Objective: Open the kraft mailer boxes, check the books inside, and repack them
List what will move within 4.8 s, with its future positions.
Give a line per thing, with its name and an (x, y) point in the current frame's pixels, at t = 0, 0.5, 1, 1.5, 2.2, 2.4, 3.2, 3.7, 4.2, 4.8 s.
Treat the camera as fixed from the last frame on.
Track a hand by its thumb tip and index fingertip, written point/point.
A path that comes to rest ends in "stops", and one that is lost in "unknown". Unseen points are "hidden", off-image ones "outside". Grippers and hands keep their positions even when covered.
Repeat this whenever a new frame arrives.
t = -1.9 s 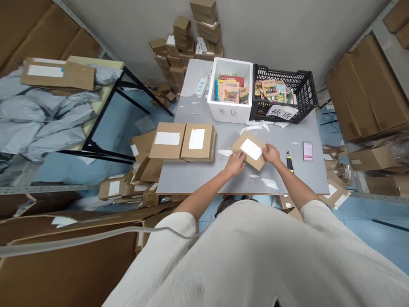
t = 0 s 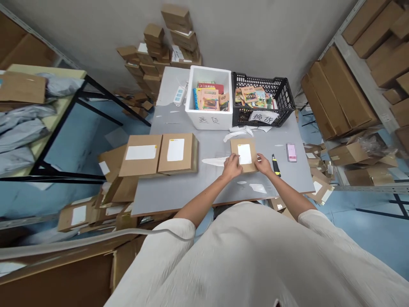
small kraft mailer box with white labels: (244, 155) (252, 158) stops
black and yellow utility knife: (275, 165) (275, 165) (275, 165) (275, 165) (275, 165) (275, 165) (275, 163) (273, 164) (279, 166) (258, 157)
left hand: (239, 166)/(241, 156) (251, 175)/(251, 163) (246, 173)/(246, 163) (231, 162)/(231, 154) (234, 152)/(228, 148) (235, 157)/(229, 151) (242, 169)/(244, 162) (241, 175)/(244, 164) stops
right hand: (256, 161)/(256, 154) (260, 157)/(260, 147) (260, 153)/(259, 146) (265, 163)/(265, 154) (266, 154)/(268, 151) (264, 158)/(264, 158) (276, 168)/(275, 166) (270, 169)/(274, 165) (277, 166)/(278, 166) (259, 159)/(257, 157)

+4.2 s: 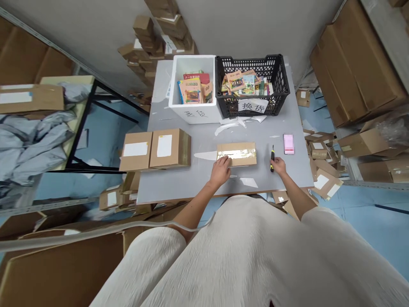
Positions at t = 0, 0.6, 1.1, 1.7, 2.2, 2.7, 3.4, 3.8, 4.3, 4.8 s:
black and yellow utility knife: (272, 159) (197, 165) (179, 168) (166, 171) (171, 171) (169, 171) (198, 167) (217, 166) (251, 160) (273, 159)
right hand: (270, 160)/(273, 160) (243, 154)/(242, 152) (236, 155)/(236, 152) (234, 155)/(234, 153) (234, 155)/(235, 154) (235, 154)/(235, 153) (243, 153)/(245, 154) (252, 153)/(252, 153) (268, 152)/(267, 152) (279, 151)/(276, 151)

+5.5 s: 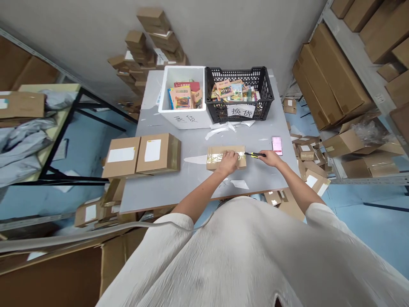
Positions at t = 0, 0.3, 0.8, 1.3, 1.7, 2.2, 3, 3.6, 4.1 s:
black and yellow utility knife: (257, 154) (254, 153) (256, 160) (256, 161) (260, 161) (256, 159) (255, 159) (260, 153) (241, 147)
left hand: (237, 168)/(238, 157) (236, 167)/(238, 157) (237, 168)/(239, 158) (237, 168)/(240, 158) (238, 168)/(240, 156) (232, 157)/(239, 147) (234, 158)/(237, 146) (234, 156)/(236, 146) (231, 167)/(229, 157)
right hand: (259, 157)/(257, 157) (257, 154)/(254, 154) (254, 162)/(258, 164) (253, 161)/(257, 165) (256, 160)/(261, 163) (257, 161)/(255, 159) (256, 161)/(254, 156) (261, 155)/(260, 150) (241, 150)/(242, 146)

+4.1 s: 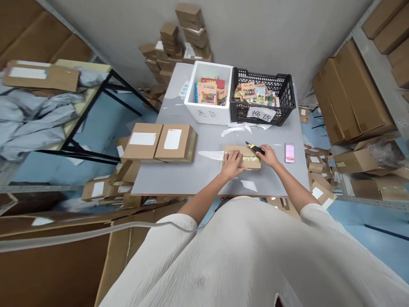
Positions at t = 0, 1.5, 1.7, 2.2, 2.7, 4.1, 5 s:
small kraft mailer box with white labels: (242, 157) (236, 154) (233, 156) stops
black and yellow utility knife: (256, 149) (254, 152) (254, 158) (263, 158) (258, 157) (263, 161) (262, 162)
left hand: (244, 167)/(244, 157) (236, 168)/(247, 155) (241, 167)/(246, 156) (244, 169)/(246, 159) (243, 168)/(247, 160) (241, 157)/(245, 147) (243, 156)/(245, 147)
right hand: (256, 152)/(256, 148) (253, 154)/(255, 156) (251, 155)/(254, 158) (262, 161)/(264, 161) (262, 157)/(260, 157) (262, 163)/(260, 160) (261, 165)/(260, 159)

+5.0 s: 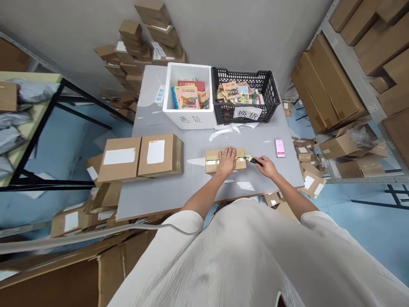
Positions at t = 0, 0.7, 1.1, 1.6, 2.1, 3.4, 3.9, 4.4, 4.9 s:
small kraft mailer box with white labels: (226, 159) (226, 160) (227, 161) (235, 163) (234, 153) (236, 157) stops
black and yellow utility knife: (255, 161) (252, 156) (245, 158) (259, 154) hidden (239, 155) (235, 154) stops
left hand: (235, 158)/(236, 148) (232, 168)/(230, 155) (216, 172)/(210, 158) (223, 161)/(216, 151) (220, 166)/(219, 158) (225, 171)/(228, 160) stops
right hand: (255, 164)/(252, 158) (251, 159)/(251, 156) (244, 162)/(245, 158) (256, 153)/(256, 153) unknown

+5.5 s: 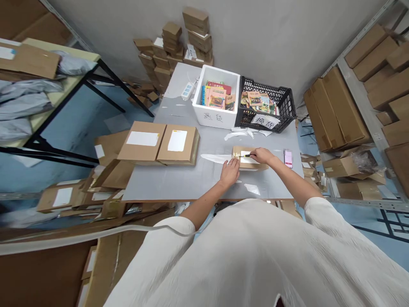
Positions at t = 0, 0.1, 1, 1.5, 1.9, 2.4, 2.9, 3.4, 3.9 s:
black and yellow utility knife: (251, 156) (251, 156) (269, 157) (285, 160) (281, 161) (275, 160) (269, 160) (272, 164) (272, 163)
left hand: (237, 171)/(242, 159) (238, 171)/(242, 159) (235, 168)/(240, 159) (240, 165)/(242, 158) (256, 167)/(257, 158) (254, 170)/(257, 161) stops
right hand: (249, 156)/(250, 158) (250, 156)/(250, 159) (270, 158)/(269, 160) (286, 160)/(286, 164) (282, 162)/(282, 166) (277, 162)/(275, 163) (273, 161)/(271, 163) (273, 165)/(273, 168) (272, 164)/(272, 168)

